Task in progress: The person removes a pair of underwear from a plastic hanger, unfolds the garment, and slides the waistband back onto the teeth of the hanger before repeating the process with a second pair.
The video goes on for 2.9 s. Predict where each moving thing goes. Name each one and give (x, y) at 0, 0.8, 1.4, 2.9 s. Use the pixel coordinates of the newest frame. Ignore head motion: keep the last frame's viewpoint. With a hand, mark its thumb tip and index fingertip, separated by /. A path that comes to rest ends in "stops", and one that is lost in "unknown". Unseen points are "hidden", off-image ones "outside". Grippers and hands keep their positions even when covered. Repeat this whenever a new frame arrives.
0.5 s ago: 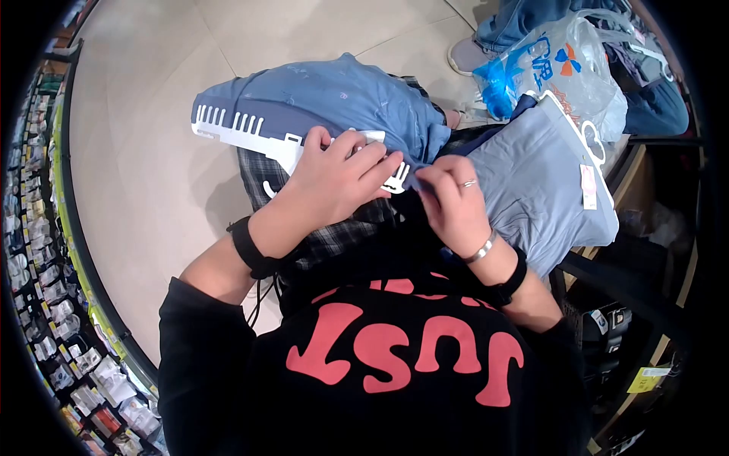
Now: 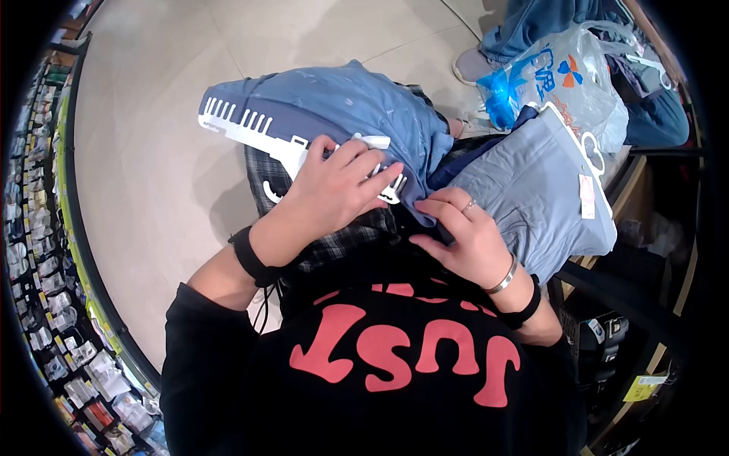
blue patterned underwear: (336, 111) (313, 110) (314, 108) (335, 73)
white plastic toothed hanger: (290, 154) (291, 157) (293, 155) (283, 103)
left hand: (379, 207)/(398, 168) (329, 182)/(329, 159) (330, 187)/(330, 162) (303, 125)/(315, 112)
right hand: (429, 227)/(425, 209) (371, 155)/(372, 144) (362, 152)/(367, 141) (368, 173)/(354, 117)

